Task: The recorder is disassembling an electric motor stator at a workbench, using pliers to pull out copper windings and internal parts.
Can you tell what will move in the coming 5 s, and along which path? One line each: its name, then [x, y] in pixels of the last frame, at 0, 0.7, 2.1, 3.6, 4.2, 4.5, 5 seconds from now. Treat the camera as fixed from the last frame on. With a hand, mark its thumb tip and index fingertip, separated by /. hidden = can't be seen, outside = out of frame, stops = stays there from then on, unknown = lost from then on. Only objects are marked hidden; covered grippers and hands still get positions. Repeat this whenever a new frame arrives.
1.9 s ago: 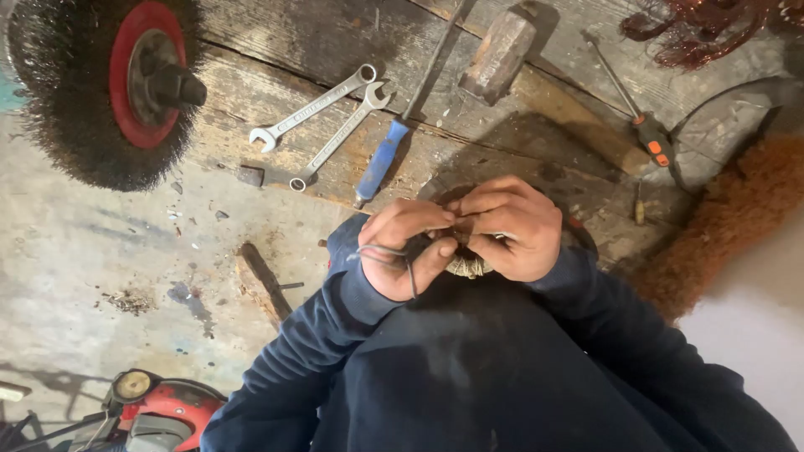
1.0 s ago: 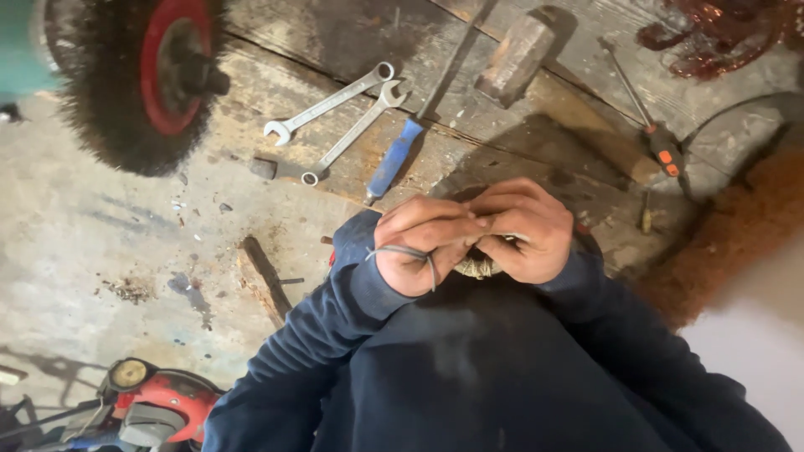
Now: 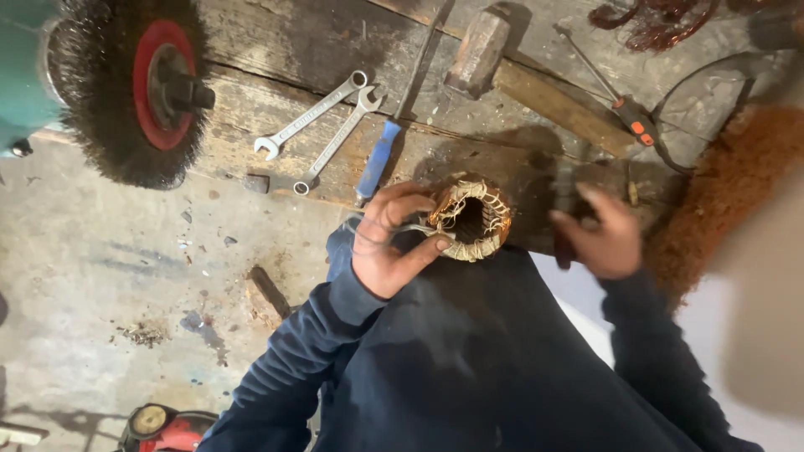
red-handled pliers: [567, 216] [509, 226] [487, 191] [518, 243] [506, 237] [511, 240] [507, 248]
left hand: [444, 243]/[430, 207] [445, 262]/[425, 204] [428, 254]/[407, 206] [431, 217]/[431, 204] [436, 226]/[443, 211] [453, 238]/[448, 221] [457, 234]/[449, 227]
right hand: [555, 220]/[576, 185] [577, 198]/[547, 158] [538, 177]/[527, 154] [536, 282]/[522, 261] [536, 273]/[523, 267] [531, 278]/[513, 276] [499, 278]/[503, 276]

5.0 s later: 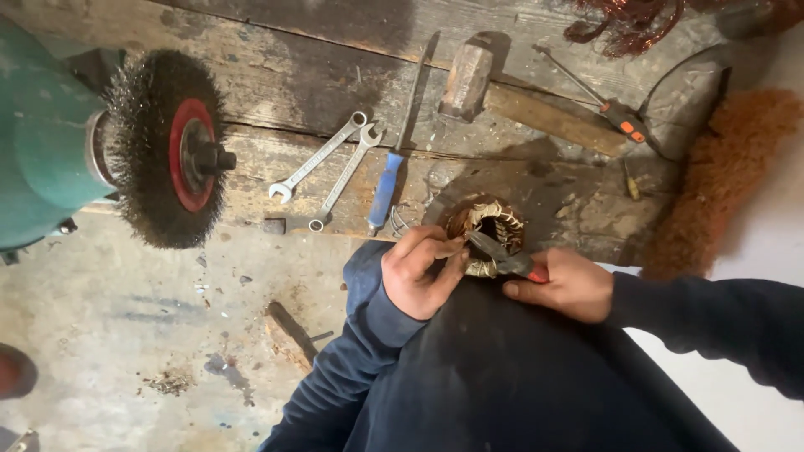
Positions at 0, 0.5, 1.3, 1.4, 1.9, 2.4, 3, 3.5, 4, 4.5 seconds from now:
motor stator with copper windings: [484, 234] [482, 231] [480, 236] [481, 236] [482, 237] [480, 240] [477, 236] [472, 233] [535, 314] [559, 355]
red-handled pliers: [513, 261] [531, 255] [559, 251] [563, 250] [553, 249] [557, 214] hidden hidden [520, 234] [520, 234]
left hand: [463, 254]/[454, 248] [449, 241]/[439, 231] [448, 252]/[437, 247] [447, 253]/[437, 245] [445, 252]/[435, 247] [444, 257]/[439, 247] [396, 271]/[382, 262] [469, 260]/[445, 201] [492, 362]/[496, 307] [494, 379]/[501, 366]
right hand: [509, 292]/[513, 289] [529, 288]/[553, 277] [525, 281]/[508, 261] [526, 281]/[508, 259] [525, 284]/[506, 261] [538, 242]/[550, 223] [514, 241]/[516, 177] [480, 269]/[459, 199] [532, 331]/[497, 254] [537, 387]/[541, 278]

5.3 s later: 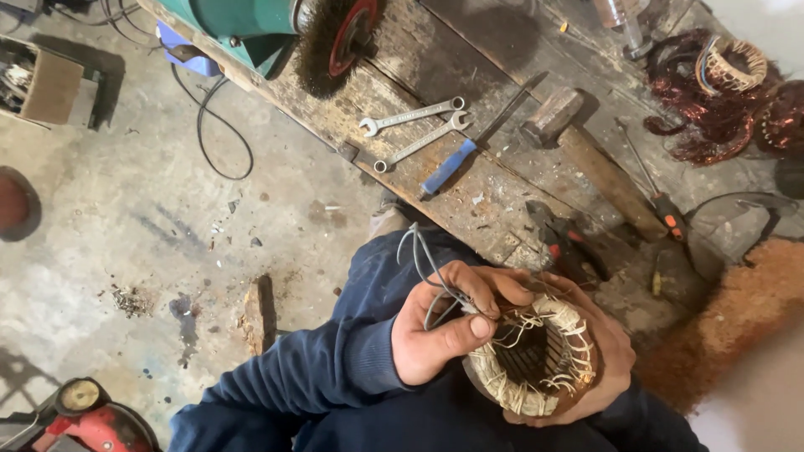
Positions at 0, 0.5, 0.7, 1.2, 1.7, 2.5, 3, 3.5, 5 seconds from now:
motor stator with copper windings: [533, 353] [529, 353] [528, 354] [528, 352] [526, 350] [524, 352] [523, 355] [518, 355] [508, 350]
left hand: [484, 324]/[486, 311] [484, 323]/[474, 305] [485, 331]/[470, 315] [482, 331]/[479, 316] [475, 333]/[468, 331] [497, 330]/[498, 299] [520, 330]/[516, 311] [519, 326]/[524, 308] [509, 305]/[511, 294]
right hand: [501, 402]/[544, 292] [499, 399]/[546, 289] [503, 403]/[544, 293] [501, 387]/[535, 301] [503, 391]/[550, 294] [507, 392]/[547, 299] [503, 390]/[541, 301] [505, 385]/[535, 299] [499, 400]/[528, 295]

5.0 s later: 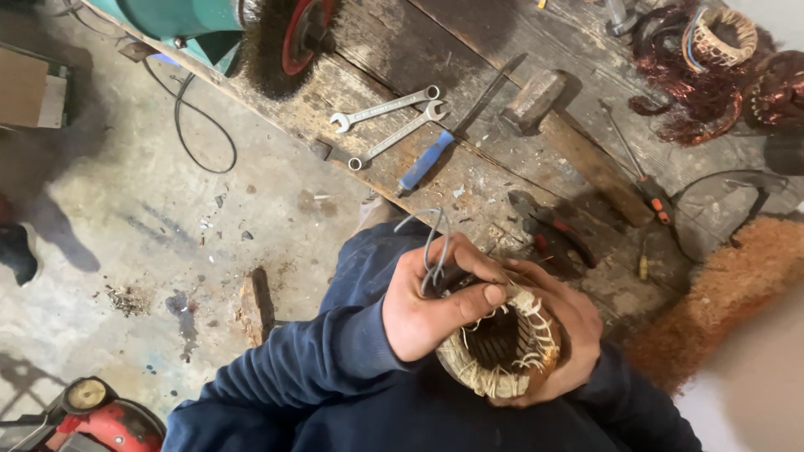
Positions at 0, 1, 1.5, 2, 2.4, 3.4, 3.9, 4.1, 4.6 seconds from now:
motor stator with copper windings: [499, 342] [497, 256] [497, 249] [510, 248] [505, 249] [478, 285] [463, 300] [460, 289] [459, 249]
left hand: [496, 297]/[498, 285] [468, 299]/[477, 207] [464, 298]/[474, 202] [472, 291]/[496, 238] [488, 287]/[536, 244] [445, 302]/[462, 211] [457, 338]/[496, 250] [459, 331]/[493, 243] [454, 281]/[480, 205]
right hand: [494, 390]/[519, 282] [567, 259]/[508, 225] [561, 245]/[502, 213] [562, 239]/[506, 211] [555, 243]/[496, 213] [494, 293]/[489, 250] [474, 344]/[506, 261] [469, 334]/[502, 257] [465, 280]/[496, 218]

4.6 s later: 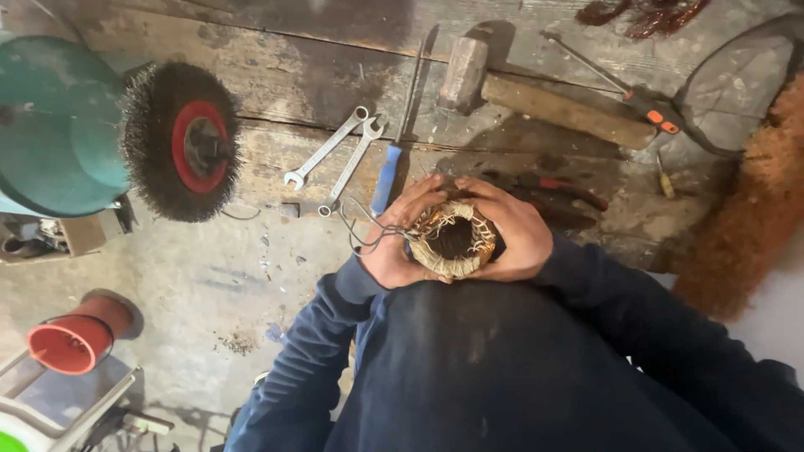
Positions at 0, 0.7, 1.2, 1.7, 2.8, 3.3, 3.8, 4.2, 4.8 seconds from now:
motor stator with copper windings: [452, 237] [450, 227] [465, 230] [446, 227] [446, 227] [446, 227] [438, 218] [436, 218] [442, 226]
left hand: [449, 278]/[442, 195] [420, 272]/[406, 155] [458, 239]/[496, 146] [473, 236]/[493, 173] [408, 226]/[402, 150] [416, 241]/[401, 173] [420, 235]/[400, 168] [445, 269]/[408, 167] [447, 272]/[427, 183]
right hand: [461, 272]/[461, 203] [470, 272]/[445, 166] [524, 242]/[484, 185] [504, 246]/[457, 215] [455, 221]/[409, 160] [442, 253]/[427, 215] [453, 257]/[486, 168] [447, 266]/[432, 175] [445, 269]/[445, 188]

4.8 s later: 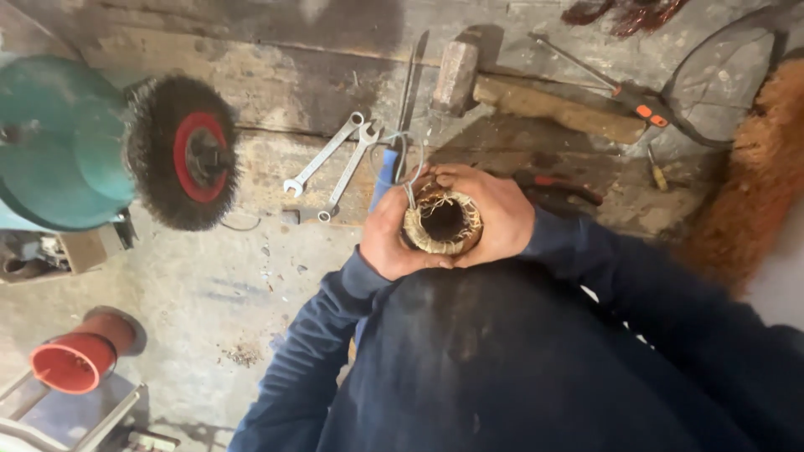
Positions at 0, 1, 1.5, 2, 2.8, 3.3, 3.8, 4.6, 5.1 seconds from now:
motor stator with copper windings: [442, 220] [435, 204] [437, 210] [492, 189] [486, 192] [501, 181] [469, 163] [484, 170] [491, 173]
left hand: [449, 265]/[426, 177] [403, 228]/[411, 214] [403, 220]/[399, 196] [473, 246]/[437, 164] [486, 236]/[452, 154] [476, 240]/[469, 176] [482, 188]/[454, 139] [493, 215]/[465, 129] [498, 218]/[471, 136]
right hand: [446, 262]/[444, 180] [423, 235]/[431, 159] [426, 239]/[427, 171] [487, 222]/[485, 146] [503, 211]/[506, 125] [529, 167]/[520, 132] unknown

